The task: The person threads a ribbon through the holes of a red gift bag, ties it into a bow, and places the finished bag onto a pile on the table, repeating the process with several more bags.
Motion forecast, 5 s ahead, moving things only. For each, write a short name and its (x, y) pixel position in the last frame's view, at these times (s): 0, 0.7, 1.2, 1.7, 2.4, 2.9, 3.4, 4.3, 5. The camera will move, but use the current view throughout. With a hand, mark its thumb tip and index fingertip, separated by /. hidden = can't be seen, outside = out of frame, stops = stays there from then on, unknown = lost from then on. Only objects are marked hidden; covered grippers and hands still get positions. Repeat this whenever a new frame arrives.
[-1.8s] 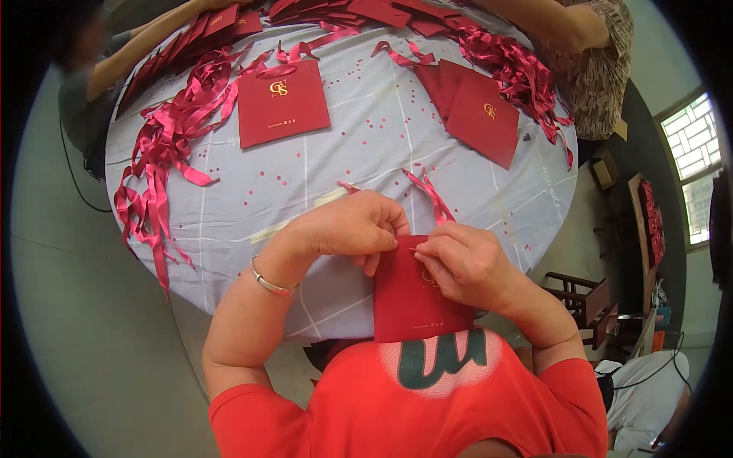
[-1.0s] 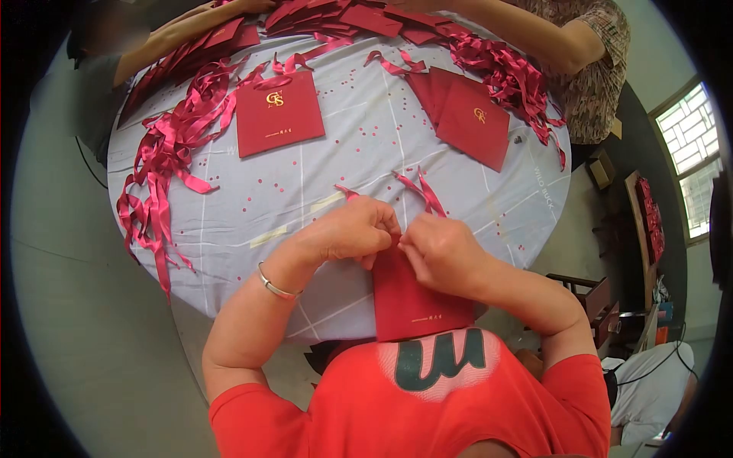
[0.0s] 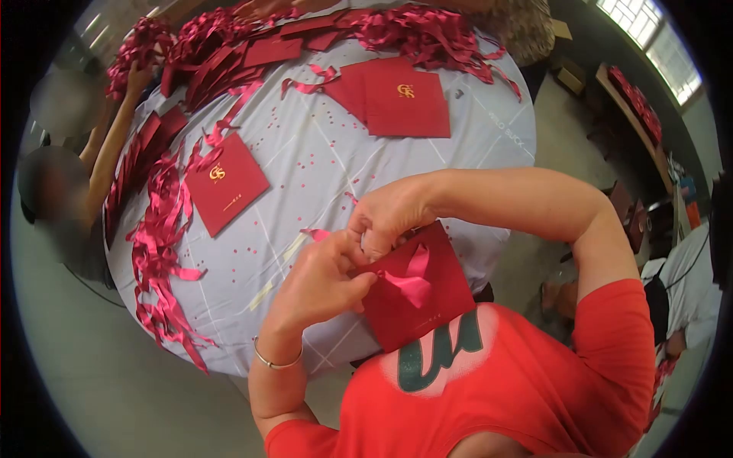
pink satin ribbon handle: (412, 282) (404, 283) (401, 283) (396, 271) (383, 238) (377, 234) (394, 247) (395, 253) (404, 260)
left hand: (370, 277)/(358, 266) (366, 298)/(376, 284) (370, 280)/(377, 263) (363, 280)/(378, 269) (355, 254)/(367, 256) (362, 254)/(365, 266) (367, 278)/(361, 284) (367, 291)/(369, 291) (379, 294)/(378, 287)
right hand: (377, 258)/(366, 260) (374, 261)/(363, 248) (428, 259)/(423, 249) (407, 228)/(412, 236) (414, 220)/(424, 238) (407, 215)/(416, 236) (417, 209)/(418, 228) (373, 259)/(364, 258) (356, 230)/(351, 211)

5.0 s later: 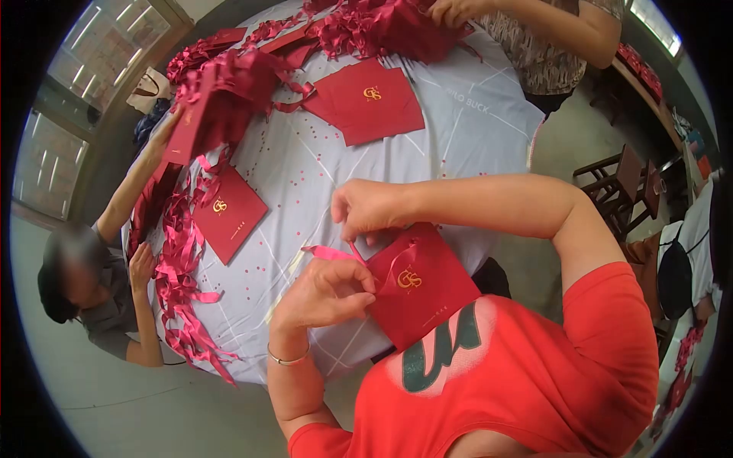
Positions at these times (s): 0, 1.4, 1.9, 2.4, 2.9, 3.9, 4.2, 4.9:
red gift bag with gold logo: (420, 287) (381, 286) (239, 252) (222, 272) (201, 260) (203, 234) (205, 231) (184, 232)
pink satin ribbon handle: (394, 263) (354, 250) (203, 223) (179, 258) (161, 249) (179, 221) (178, 217) (155, 211)
left hand: (370, 300)/(368, 293) (336, 250)/(318, 228) (213, 239)/(210, 227) (183, 253)/(185, 241) (152, 280)/(163, 256) (214, 251)/(206, 261) (207, 256)/(203, 262) (191, 255)/(179, 255)
right hand: (346, 240)/(340, 222) (407, 222)/(418, 215) (267, 203)/(266, 179) (220, 224)/(215, 216) (195, 216)/(189, 213) (219, 224)/(224, 187) (217, 213)/(219, 191) (200, 212)/(190, 185)

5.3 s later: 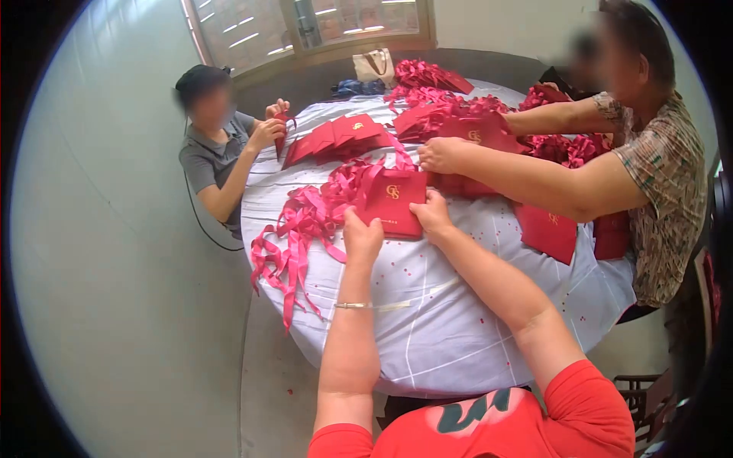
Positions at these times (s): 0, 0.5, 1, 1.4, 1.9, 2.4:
red gift bag with gold logo: (394, 203) (418, 186) (428, 186) stops
pink satin ribbon handle: (397, 173) (424, 159) (434, 160) stops
red gift bag with gold logo: (549, 230) (549, 230) (549, 230) (554, 226) (505, 230) (503, 232)
left hand: (375, 218)/(353, 207) (388, 222)/(371, 209) (412, 228)/(401, 212) (433, 239)/(428, 223) (467, 246)/(472, 227) (470, 248)/(469, 241)
right hand: (406, 203)/(409, 191) (431, 187)/(436, 177) (519, 208)/(539, 183) (537, 230)/(557, 194) (504, 242)/(514, 238) (513, 245)/(520, 230)

